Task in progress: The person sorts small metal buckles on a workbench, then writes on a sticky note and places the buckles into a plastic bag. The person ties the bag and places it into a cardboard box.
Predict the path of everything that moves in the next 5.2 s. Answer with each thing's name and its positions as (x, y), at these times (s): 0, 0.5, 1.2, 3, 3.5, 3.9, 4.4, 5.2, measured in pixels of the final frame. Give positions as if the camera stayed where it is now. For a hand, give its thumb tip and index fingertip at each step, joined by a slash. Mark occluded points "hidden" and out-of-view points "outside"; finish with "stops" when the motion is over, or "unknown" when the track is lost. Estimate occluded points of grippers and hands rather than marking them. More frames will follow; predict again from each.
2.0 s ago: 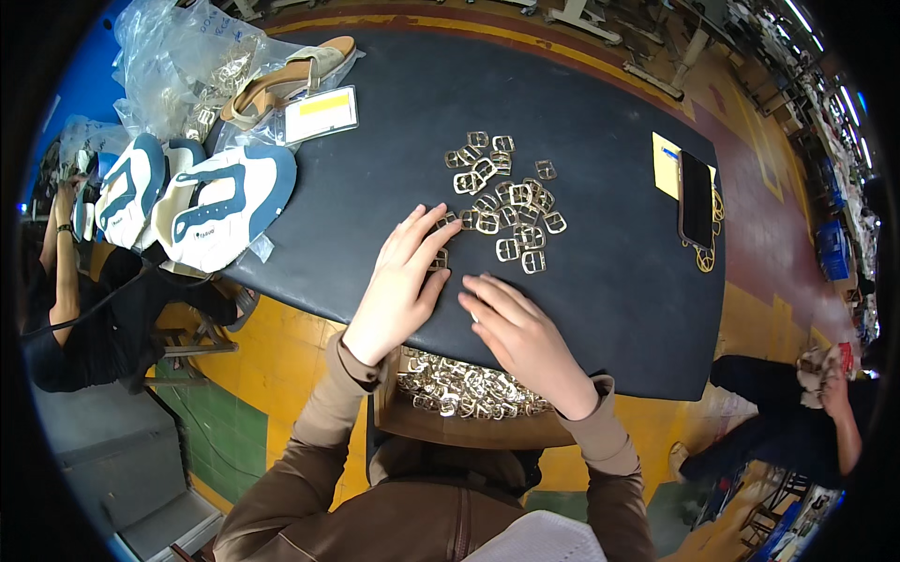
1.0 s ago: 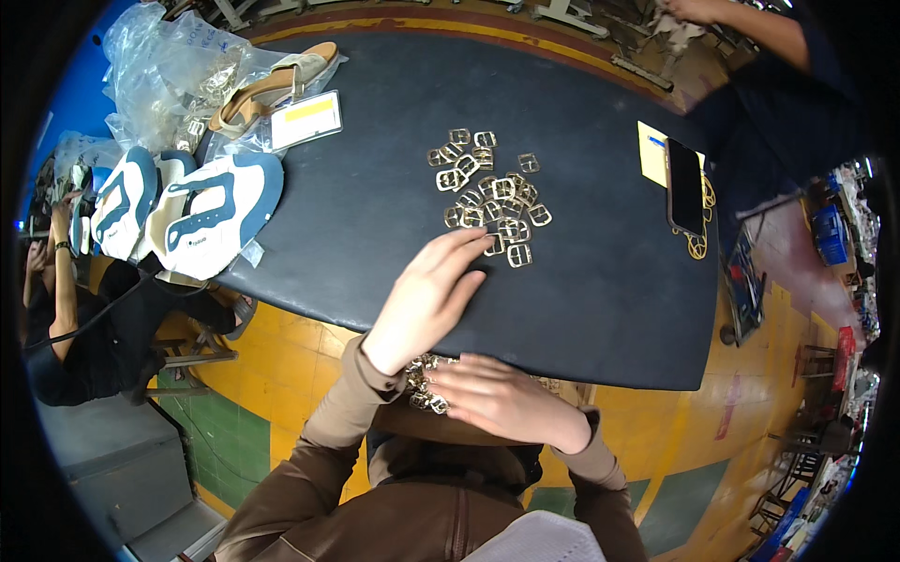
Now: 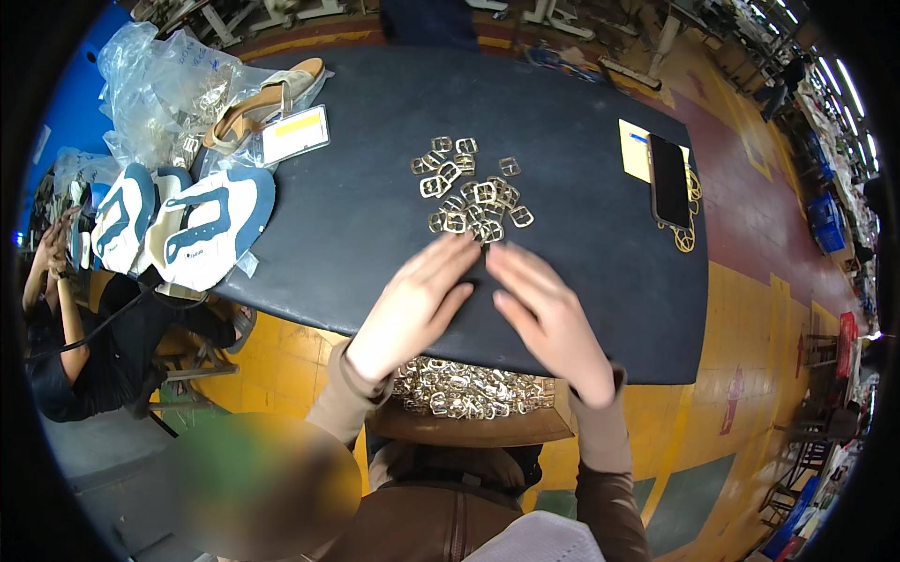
bunch of small metal buckles: (471, 192) (471, 192) (471, 192) (471, 192) (471, 192) (474, 180) (487, 243) (472, 244)
left hand: (463, 290)/(480, 252) (437, 257)/(445, 210) (425, 264)/(458, 240) (440, 243)/(444, 199) (400, 247)/(416, 231) (502, 237)/(511, 194) (469, 277)/(480, 245) (459, 274)/(467, 255)
right hand: (495, 302)/(493, 257) (469, 303)/(462, 263) (439, 411)/(413, 384) (431, 393)/(413, 356) (441, 292)/(433, 251) (468, 423)/(446, 395) (522, 285)/(511, 267) (496, 391)/(461, 369)

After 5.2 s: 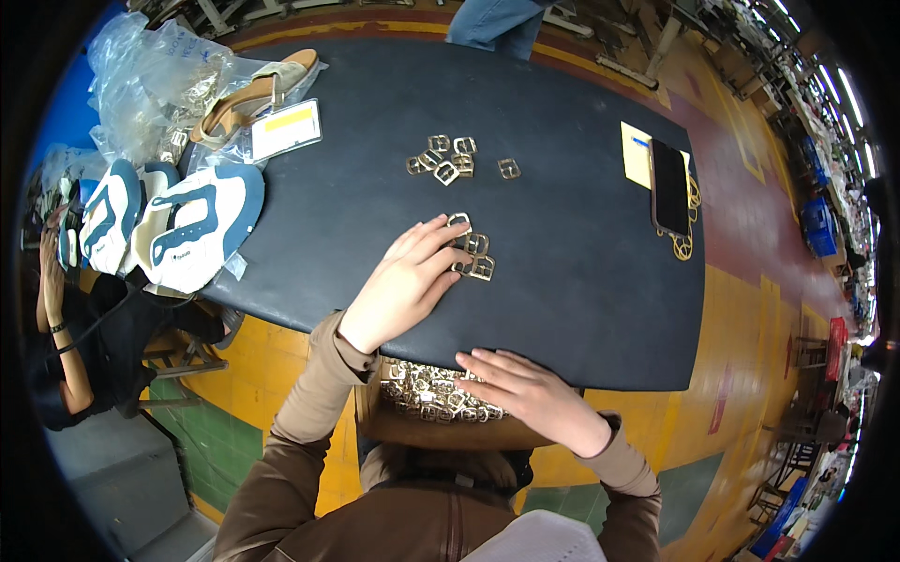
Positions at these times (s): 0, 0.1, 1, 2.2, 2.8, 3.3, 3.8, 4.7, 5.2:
bunch of small metal buckles: (470, 249) (472, 249) (460, 236) (460, 236) (449, 160) (445, 160) (451, 160) (444, 156) (472, 171)
left hand: (455, 278)/(464, 258) (457, 274)/(465, 253) (441, 252)/(448, 218) (429, 252)/(454, 225) (450, 241)/(463, 182) (406, 208)/(428, 177) (427, 222)/(441, 196) unknown
right hand: (491, 397)/(456, 376) (487, 423)/(451, 410) (464, 375)/(448, 352) (479, 309)/(466, 269) (499, 228)/(489, 192) (461, 265)/(452, 228) (469, 400)/(437, 378) (497, 166)/(488, 155) (495, 177)/(482, 167)

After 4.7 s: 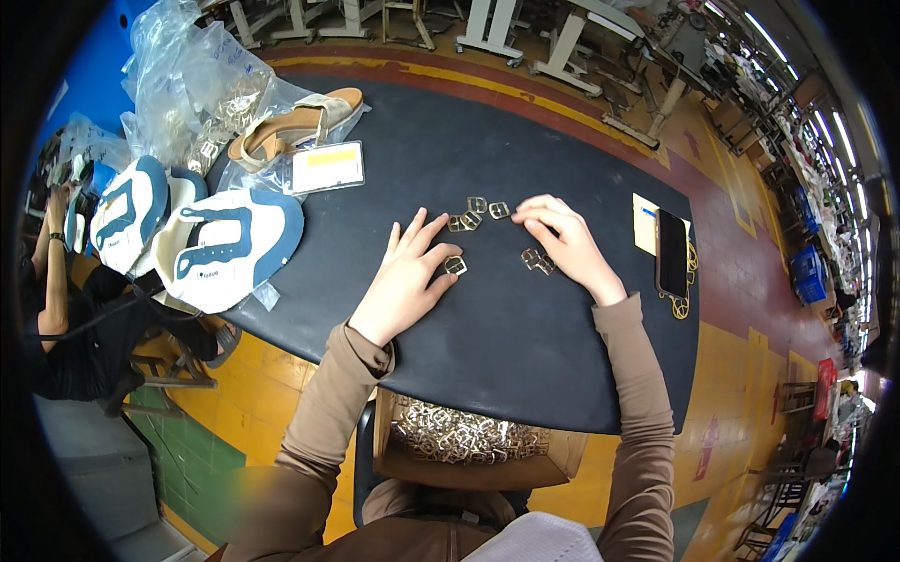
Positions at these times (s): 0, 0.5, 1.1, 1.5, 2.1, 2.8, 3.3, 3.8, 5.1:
clear plastic bag with blue writing: (267, 180) (267, 180) (267, 180) (267, 180) (267, 180) (267, 180) (282, 175) (316, 136) (601, 222)
tan sandal: (294, 128) (294, 128) (294, 128) (294, 128) (294, 128) (294, 128) (312, 118) (383, 162) (383, 162)
ID card in clear holder: (328, 167) (328, 167) (328, 167) (328, 167) (328, 167) (328, 167) (340, 169) (429, 206) (429, 206)
bunch of small metal buckles: (475, 215) (500, 231) (511, 250) (518, 249) hidden hidden hidden hidden hidden
right hand: (523, 229)/(515, 218) (519, 239)/(509, 229) (495, 250)/(479, 237) (504, 248)/(494, 215) (467, 323)/(457, 312) (481, 423)/(462, 410) (556, 397)/(547, 385) (551, 394)/(544, 382) (577, 319)/(599, 274)

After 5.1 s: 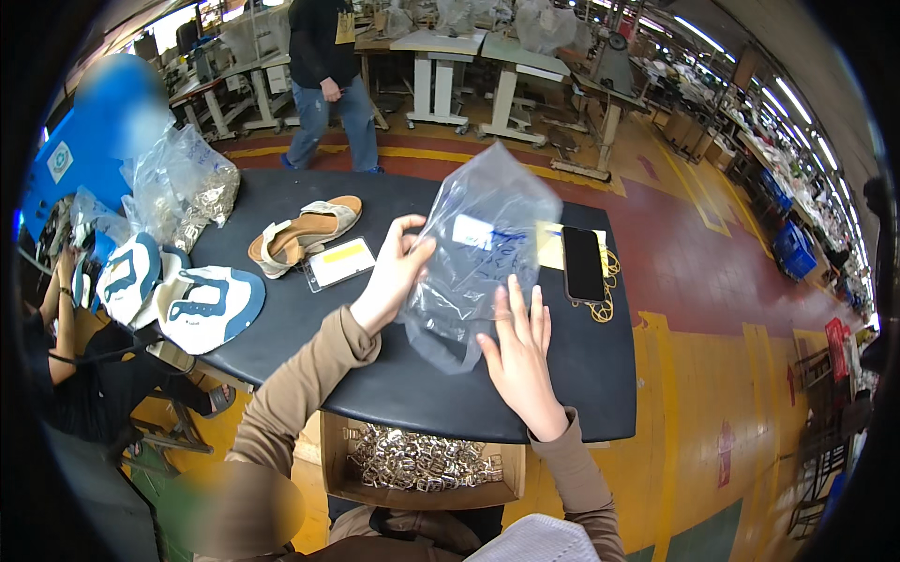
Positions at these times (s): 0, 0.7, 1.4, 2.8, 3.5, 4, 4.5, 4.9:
clear plastic bag with blue writing: (481, 250) (429, 288) (419, 282) stops
yellow note paper: (553, 244) (553, 244) (543, 251) (470, 336) (419, 336) (414, 334) stops
blue ballpoint pen: (556, 235) (556, 235) (547, 240) hidden (476, 334) (478, 348) stops
left hand: (429, 244)/(420, 222) (426, 363)/(417, 332) (527, 235)/(533, 222) (435, 356)/(446, 344) (417, 354)/(444, 323) (417, 353)/(446, 313) stops
right hand: (482, 340)/(492, 296) (527, 329)/(526, 325) (542, 249)/(546, 241) (566, 218)/(558, 226) (445, 360)/(464, 341) (443, 357)/(463, 356) stops

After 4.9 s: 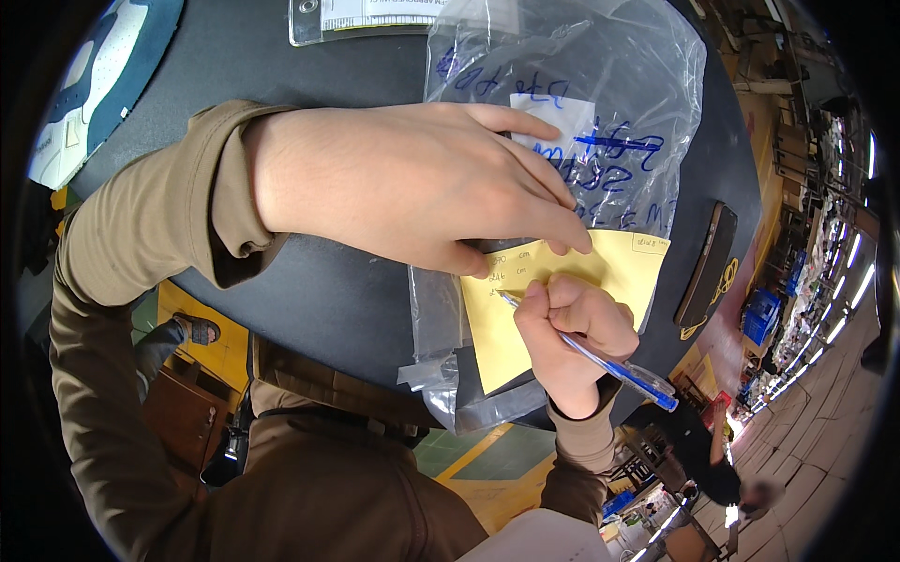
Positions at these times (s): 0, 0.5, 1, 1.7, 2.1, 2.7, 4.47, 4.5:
yellow note paper: (534, 301) (535, 300) (533, 299) (532, 300) (528, 298) (554, 265) (728, 189) (728, 189)
blue ballpoint pen: (591, 353) (591, 351) (608, 343) (608, 344) (608, 338) (683, 260) (683, 270) (683, 270)
left hand: (483, 265)/(590, 246) (482, 262)/(585, 247) (477, 264)/(575, 245) (479, 265)/(567, 237) (473, 261)/(572, 241) (468, 233)/(480, 189) (249, 312)/(237, 279) (264, 305)/(239, 275)
right hand: (524, 283)/(560, 329) (526, 281)/(564, 328) (544, 280)/(577, 325) (549, 273)/(582, 324) (549, 272)/(583, 314) (679, 228)/(728, 237) (440, 415)/(462, 405) (438, 407)/(461, 399)

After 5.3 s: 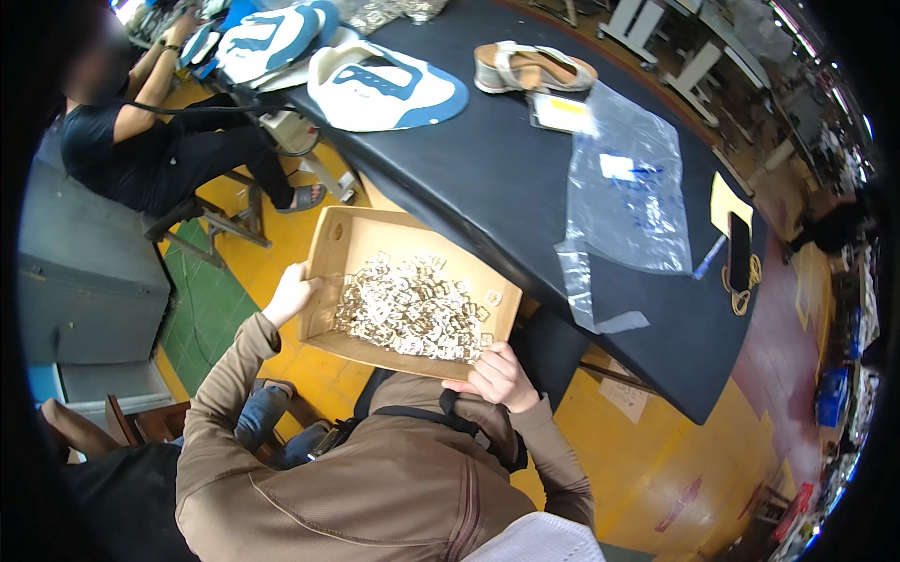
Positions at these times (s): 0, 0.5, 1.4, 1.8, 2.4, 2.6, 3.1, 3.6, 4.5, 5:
clear plastic bag with blue writing: (626, 185) (626, 185) (626, 185) (626, 185) (624, 191) (639, 179) (667, 187) (650, 181) (625, 189) (625, 186)
cardboard box of buckles: (408, 298) (273, 323) (697, 401) (680, 404) (659, 415) (662, 414) (697, 395) (763, 328) (719, 373) (719, 366)
left hand: (318, 285)/(323, 275) (194, 342)/(195, 329) (618, 295)/(610, 281) (655, 328)/(615, 327) (602, 239)/(609, 233) (605, 213)/(634, 213) (631, 286)/(672, 258) (640, 288)/(670, 282) (627, 279)/(663, 251) (621, 280)/(656, 253)
right hand: (445, 381)/(484, 385) (334, 420)/(382, 403) (674, 560)/outside (677, 551)/(711, 534) (702, 540)/(737, 522) (702, 538)/(739, 521) (747, 516)/(775, 500) (833, 456)/(842, 444) (685, 268)/(670, 252) (683, 268)/(669, 251)

